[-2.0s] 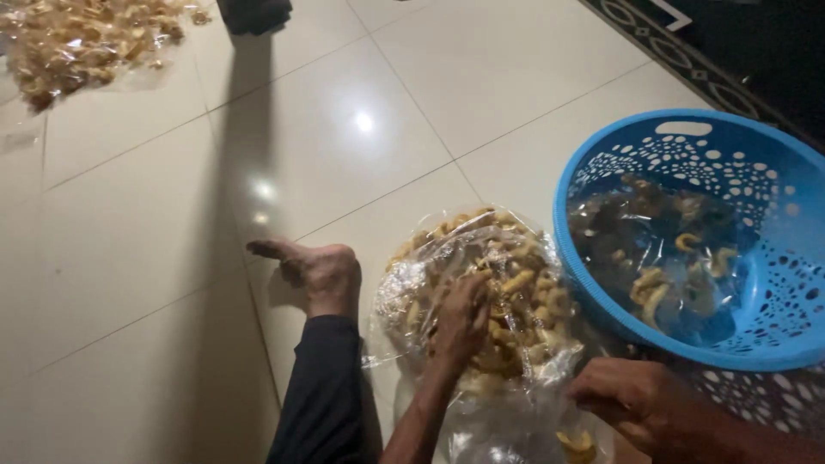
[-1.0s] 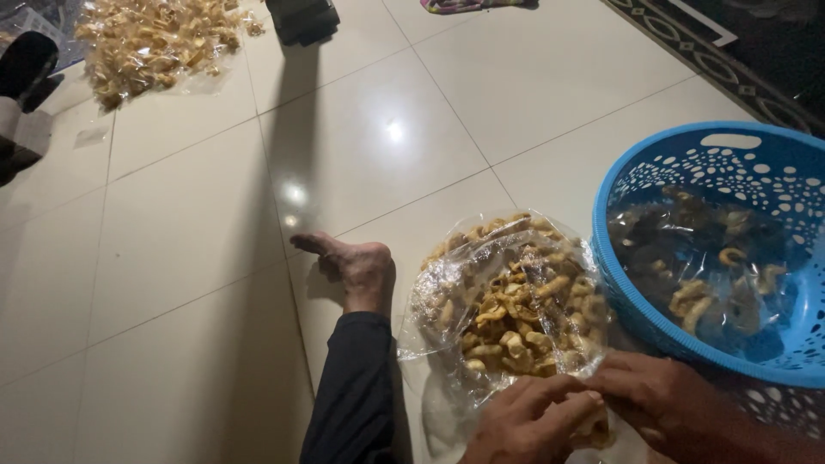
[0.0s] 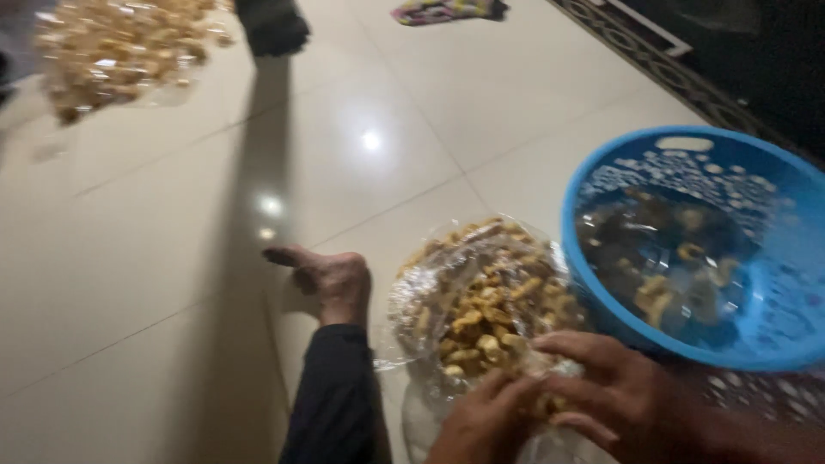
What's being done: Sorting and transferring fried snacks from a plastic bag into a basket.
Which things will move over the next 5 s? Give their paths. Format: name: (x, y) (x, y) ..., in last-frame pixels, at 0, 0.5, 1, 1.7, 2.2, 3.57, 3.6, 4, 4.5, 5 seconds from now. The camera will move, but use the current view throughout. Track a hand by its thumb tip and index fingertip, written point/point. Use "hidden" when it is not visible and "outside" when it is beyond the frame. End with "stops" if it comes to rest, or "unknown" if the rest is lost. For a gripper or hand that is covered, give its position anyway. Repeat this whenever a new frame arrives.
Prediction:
small clear plastic bag: (548, 391) (523, 395) (526, 364) (533, 382) (545, 387) (539, 416) (539, 418) (541, 429) (539, 389) (558, 395)
curled yellow fried snack: hidden (525, 394) (563, 324) (572, 346) (580, 362) (549, 383) (548, 386) (544, 391) (539, 395) (554, 403)
left hand: (540, 414)/(548, 385) (529, 407)/(526, 367) (490, 380)/(491, 375) (508, 394)/(521, 385) (492, 397)/(519, 388) (530, 394)/(538, 396) (533, 395)/(540, 396) (534, 390)/(544, 399) (542, 405)/(509, 335) (559, 416)/(549, 366)
right hand: (553, 412)/(535, 374) (533, 411)/(520, 371) (578, 334)/(547, 306) (559, 396)/(577, 397) (569, 380)/(549, 359) (559, 383)/(531, 361) (557, 384)/(535, 362) (551, 410)/(551, 393) (571, 395)/(566, 387) (566, 410)/(564, 410)

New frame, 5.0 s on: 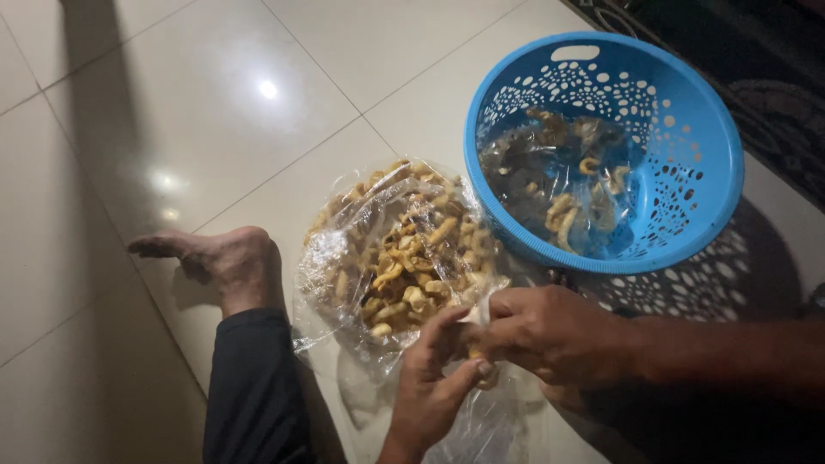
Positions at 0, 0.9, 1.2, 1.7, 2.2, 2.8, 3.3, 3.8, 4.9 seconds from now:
small clear plastic bag: (478, 342) (497, 337) (497, 335) (497, 333) (494, 329) (481, 344) (480, 343) (488, 337) (475, 326)
curled yellow fried snack: (476, 351) (497, 351) (497, 347) (496, 347) (494, 341) (479, 359) (480, 357) (488, 350) (477, 334)
left hand: (482, 361)/(468, 313) (405, 268)/(406, 257) (343, 244)/(343, 234) (327, 229)/(305, 246) (345, 231)/(350, 241) (375, 265)/(386, 257) (380, 240)/(386, 240) (397, 246)/(398, 238) (402, 280)/(420, 263)
right hand: (486, 357)/(485, 356) (517, 331)/(521, 340) (517, 331)/(520, 332) (517, 334)/(523, 336) (515, 326)/(524, 334) (502, 340)/(507, 342) (500, 340)/(506, 343) (509, 337)/(520, 340) (488, 324)/(492, 324)

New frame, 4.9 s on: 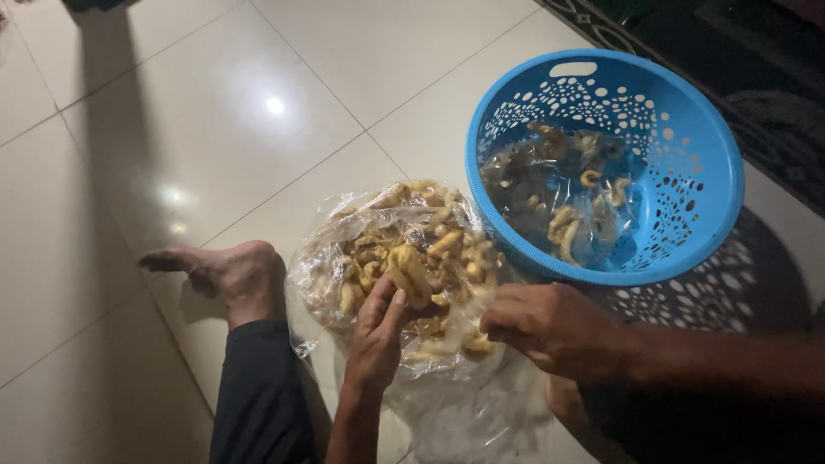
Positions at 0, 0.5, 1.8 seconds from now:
small clear plastic bag: (476, 338) (496, 362) (458, 331)
curled yellow fried snack: (478, 345) (501, 374) hidden
long thick fried snack: (409, 275) (466, 359) (471, 287)
left hand: (404, 292)/(422, 275) (448, 362)/(473, 348) (426, 339)/(441, 334)
right hand: (489, 336)/(493, 336) (491, 358)/(490, 357) (496, 299)/(486, 266)

